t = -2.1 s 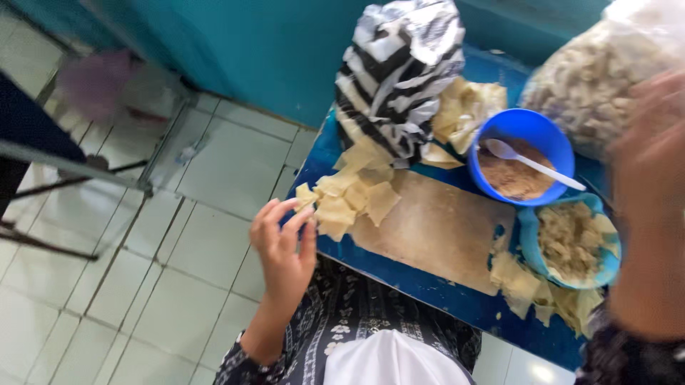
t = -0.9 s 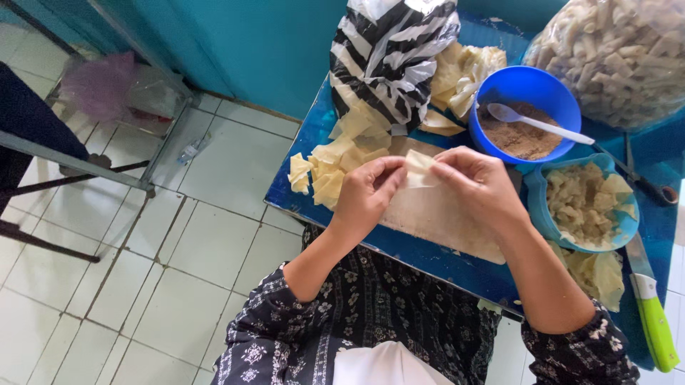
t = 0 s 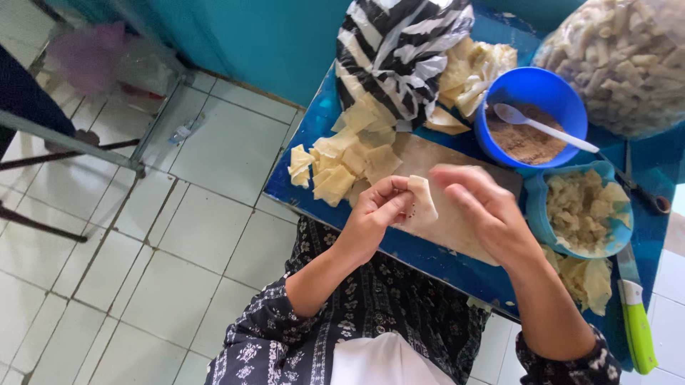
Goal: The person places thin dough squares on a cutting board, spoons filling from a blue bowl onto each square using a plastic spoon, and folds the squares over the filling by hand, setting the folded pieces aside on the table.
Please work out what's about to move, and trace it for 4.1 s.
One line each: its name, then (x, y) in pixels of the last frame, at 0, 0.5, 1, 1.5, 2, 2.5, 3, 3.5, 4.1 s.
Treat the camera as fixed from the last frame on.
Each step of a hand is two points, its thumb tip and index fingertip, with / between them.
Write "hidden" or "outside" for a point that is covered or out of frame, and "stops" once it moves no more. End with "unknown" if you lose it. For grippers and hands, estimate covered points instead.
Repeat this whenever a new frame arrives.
thin triangular dough sheet: (422, 199) (447, 191) (444, 217) (436, 198) stops
thin pale dough square: hidden hidden hidden hidden (502, 242) (483, 248) (534, 272) (472, 258) (417, 238)
pale dough scrap: hidden hidden hidden hidden hidden (486, 263) (502, 256) (513, 232) (513, 232)
left hand: (406, 196)/(416, 189) (434, 193)/(447, 182) (434, 219)/(443, 209) (430, 198)/(436, 170) (437, 207)/(436, 179) (470, 245)/(480, 237) (497, 244)/(507, 231) (470, 261)/(471, 250) (413, 240)/(428, 227)
right hand: (451, 195)/(440, 185) (445, 216)/(449, 193) (465, 219)/(457, 212) (450, 202)/(460, 189) (500, 256)/(508, 252) (505, 264)/(508, 251) (559, 280)/(556, 270) (489, 266)/(487, 254) (425, 274)/(419, 253)

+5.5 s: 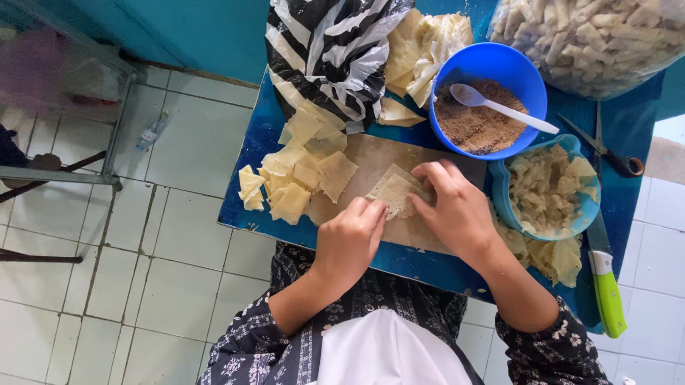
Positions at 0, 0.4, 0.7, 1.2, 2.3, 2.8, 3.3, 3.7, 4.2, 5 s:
white plastic spoon: (502, 109) (502, 109) (502, 109) (502, 109) (502, 109) (502, 108) (466, 107) (486, 114) (519, 130) (412, 227)
left hand: (385, 214)/(382, 207) (377, 215)/(374, 206) (370, 210)/(364, 196) (387, 209)/(379, 202) (373, 204)/(369, 199) (375, 199)/(363, 187) (378, 201)/(371, 189) (377, 206)/(372, 197) (375, 203)/(371, 176) (372, 203)/(366, 174)
right hand: (411, 198)/(417, 175) (522, 183)/(511, 162) (519, 237)/(524, 224) (524, 237)/(528, 231) (412, 197)/(383, 167) (514, 139)/(531, 128) (465, 108)/(467, 104) (528, 107)/(505, 113) (580, 134)/(553, 138) (433, 260)/(428, 252)

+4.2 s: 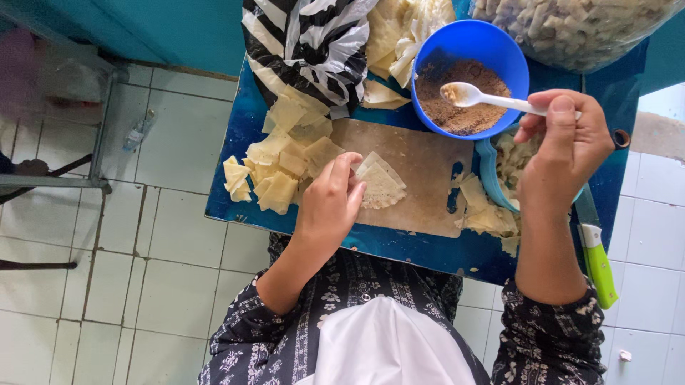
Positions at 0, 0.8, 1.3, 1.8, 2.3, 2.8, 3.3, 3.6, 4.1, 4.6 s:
white plastic spoon: (505, 103) (401, 206) (496, 105) (477, 89) stops
thin pale dough square: (379, 183) (377, 179) (380, 181) (377, 177) (372, 174) (373, 168) stops
left hand: (364, 186)/(358, 158) (360, 185)/(354, 156) (363, 187)/(363, 173) (365, 184)/(360, 180) (365, 183)/(360, 176) (356, 199)/(363, 176) (362, 185)/(363, 177) (356, 189)/(360, 179) (362, 189)/(362, 175) (361, 179)/(362, 172)
right hand: (564, 102)/(538, 108) (423, 238)/(418, 230) (512, 124)/(514, 110) (398, 190)/(406, 185) (395, 183)/(391, 175) (385, 201)/(376, 182) (382, 187)/(382, 180) (380, 190)/(378, 180) (382, 182)/(385, 175) (381, 178)/(386, 170)

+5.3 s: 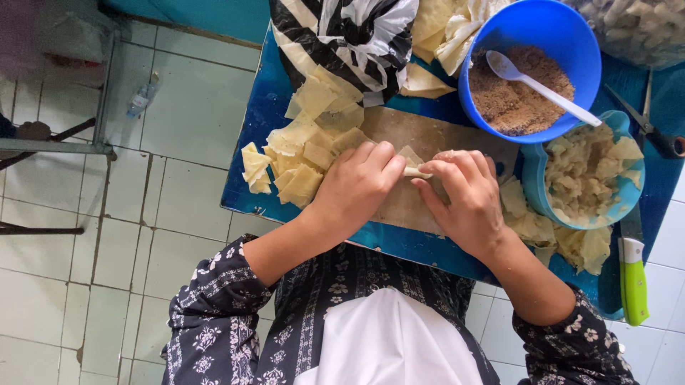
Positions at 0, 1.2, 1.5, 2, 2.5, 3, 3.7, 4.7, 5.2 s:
thin pale dough square: (412, 167) (410, 168) (409, 164) (410, 162) (411, 158) (405, 162) (401, 158) hidden hidden
left hand: (388, 179)/(394, 168) (386, 187)/(398, 175) (385, 184)/(398, 172) (387, 180)/(397, 166) (399, 168)/(399, 160) (397, 171)/(394, 165) (385, 187)/(398, 160) (379, 199)/(373, 165) (361, 200)/(364, 191)
right hand: (420, 182)/(425, 166) (435, 181)/(429, 173) (424, 178)/(425, 171) (417, 175)/(423, 169) (413, 178)/(414, 166) (414, 170)/(416, 164) (408, 178)/(406, 161) (644, 39)/outside unknown

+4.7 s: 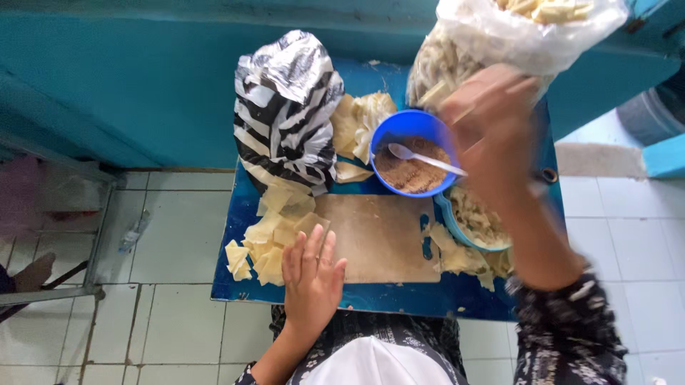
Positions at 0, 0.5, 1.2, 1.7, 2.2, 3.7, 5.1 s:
stack of yellowish dough sheets: hidden (266, 246) (264, 236) (309, 226) (322, 227) (305, 225) (281, 244)
thin pale dough square: hidden hidden hidden hidden hidden (362, 233) (380, 249)
left hand: (342, 263)/(330, 236) (324, 263)/(322, 254) (277, 253)/(248, 231) (294, 229)/(306, 210) (310, 226)/(312, 209) (305, 227)/(305, 211) (369, 269)/(374, 256)

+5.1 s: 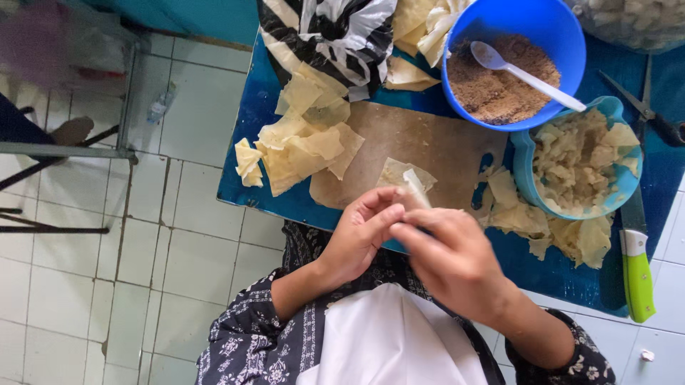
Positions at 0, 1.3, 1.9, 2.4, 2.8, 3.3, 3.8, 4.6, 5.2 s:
thin pale dough square: (415, 190) (387, 168) (403, 164) (403, 164) (403, 164) (403, 164) (394, 159) (405, 154) (405, 154)
left hand: (394, 207)/(404, 194) (378, 175)/(373, 149) (387, 161)/(377, 143) (387, 151)/(370, 135) (377, 162)/(364, 152) (385, 157)/(371, 148) (380, 151)/(373, 147) (386, 147)/(376, 142) (387, 148)/(377, 139)
right hand: (417, 239)/(403, 217) (400, 153)/(401, 148) (544, 216)/(556, 214) (473, 205)/(482, 183) (546, 229)/(558, 209) (549, 221)/(551, 211) (429, 162)/(400, 123) (484, 186)/(482, 157) (563, 95)/(597, 72)

